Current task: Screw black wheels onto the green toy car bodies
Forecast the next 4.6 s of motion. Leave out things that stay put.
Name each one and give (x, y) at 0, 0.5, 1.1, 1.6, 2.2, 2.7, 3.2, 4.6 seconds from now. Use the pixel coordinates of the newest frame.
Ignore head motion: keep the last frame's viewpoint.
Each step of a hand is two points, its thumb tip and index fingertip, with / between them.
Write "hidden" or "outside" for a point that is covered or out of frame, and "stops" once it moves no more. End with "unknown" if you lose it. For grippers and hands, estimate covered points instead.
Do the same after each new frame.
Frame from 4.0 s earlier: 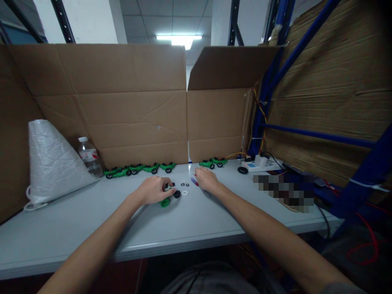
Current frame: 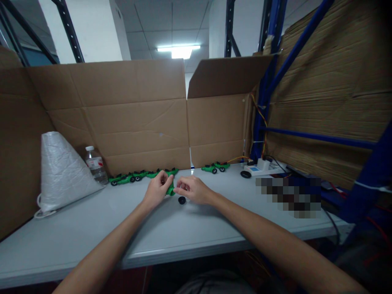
green toy car body: (170, 189) (174, 184) (175, 176) (160, 170) (162, 172) (165, 173) (165, 173) (169, 175)
small black plastic part: (175, 190) (175, 190) (175, 190) (175, 190) (175, 190) (177, 191) (179, 190) (184, 174)
left hand: (173, 177)/(168, 183) (177, 178)/(173, 176) (178, 180)/(175, 176) (163, 168)/(160, 169) (166, 170)/(163, 173) (169, 172)/(165, 175) (169, 172)/(164, 178) (171, 173)/(170, 173)
right hand: (175, 190)/(179, 191) (177, 188)/(181, 188) (183, 174)/(186, 184) (179, 187)/(177, 185) (182, 194)/(172, 193) (179, 194)/(176, 194) (181, 192)/(178, 193) (183, 176)/(179, 172)

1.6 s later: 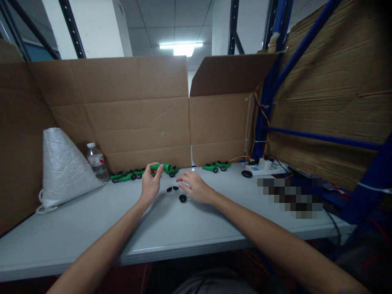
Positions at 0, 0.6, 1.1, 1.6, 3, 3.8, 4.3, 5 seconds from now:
green toy car body: (160, 167) (162, 170) (165, 171) (165, 171) (169, 173) (173, 175) stops
small black plastic part: (175, 188) (175, 188) (177, 189) (179, 188) (184, 172) stops
left hand: (163, 166)/(160, 166) (167, 168)/(164, 171) (170, 170)/(165, 173) (170, 170)/(164, 175) (171, 170)/(171, 171) (173, 171)/(175, 171) stops
right hand: (179, 185)/(177, 183) (182, 192)/(173, 191) (179, 192)/(176, 192) (181, 190)/(178, 191) (184, 174)/(180, 170) (184, 171)/(179, 171) stops

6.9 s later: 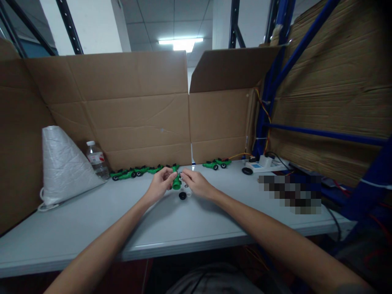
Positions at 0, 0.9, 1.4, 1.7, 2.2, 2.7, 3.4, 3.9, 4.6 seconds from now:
green toy car body: (176, 180) (177, 177) (179, 175) (177, 176) (178, 180) (178, 175) (178, 179) (170, 173) (169, 178)
left hand: (177, 174)/(174, 177) (180, 175)/(172, 176) (183, 181)/(177, 180) (179, 172)/(172, 174) (179, 172)/(172, 177) (183, 180)/(176, 180) (177, 170)/(174, 177) (167, 166)/(168, 170) (163, 163)/(171, 168)

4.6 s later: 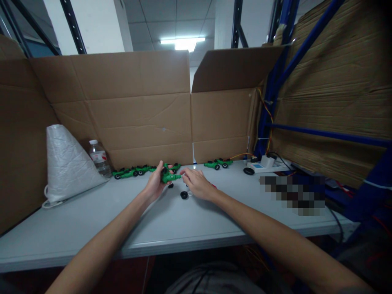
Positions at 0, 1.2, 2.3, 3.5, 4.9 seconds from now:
left hand: (165, 162)/(172, 167) (175, 168)/(178, 168) (170, 165)/(172, 167) (176, 171)/(171, 167) (178, 172)/(173, 168)
right hand: (183, 176)/(181, 176) (186, 170)/(185, 174) (188, 185)/(189, 185) (190, 184)/(189, 185) (188, 175)/(186, 177)

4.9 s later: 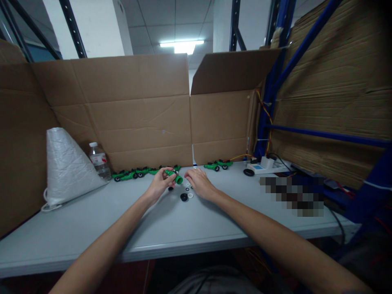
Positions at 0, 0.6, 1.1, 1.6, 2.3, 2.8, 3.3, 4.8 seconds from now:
green toy car body: (174, 177) (177, 179) (179, 180) (180, 180) (177, 181) (178, 184) (179, 187) (186, 195)
small purple screwdriver: hidden hidden hidden hidden hidden hidden (195, 171) (183, 174)
left hand: (178, 174)/(172, 170) (182, 180)/(178, 175) (183, 181)/(179, 175) (183, 180)/(179, 175) (180, 181)/(177, 173) (181, 186)/(179, 178) (181, 190)/(179, 183) (185, 202)/(181, 193)
right hand: (188, 177)/(186, 179) (185, 174)/(183, 175) (185, 174)/(183, 175) (185, 174)/(183, 175) (194, 172)/(191, 172) (198, 179)/(200, 179) (193, 169)/(196, 171) (183, 174)/(181, 172)

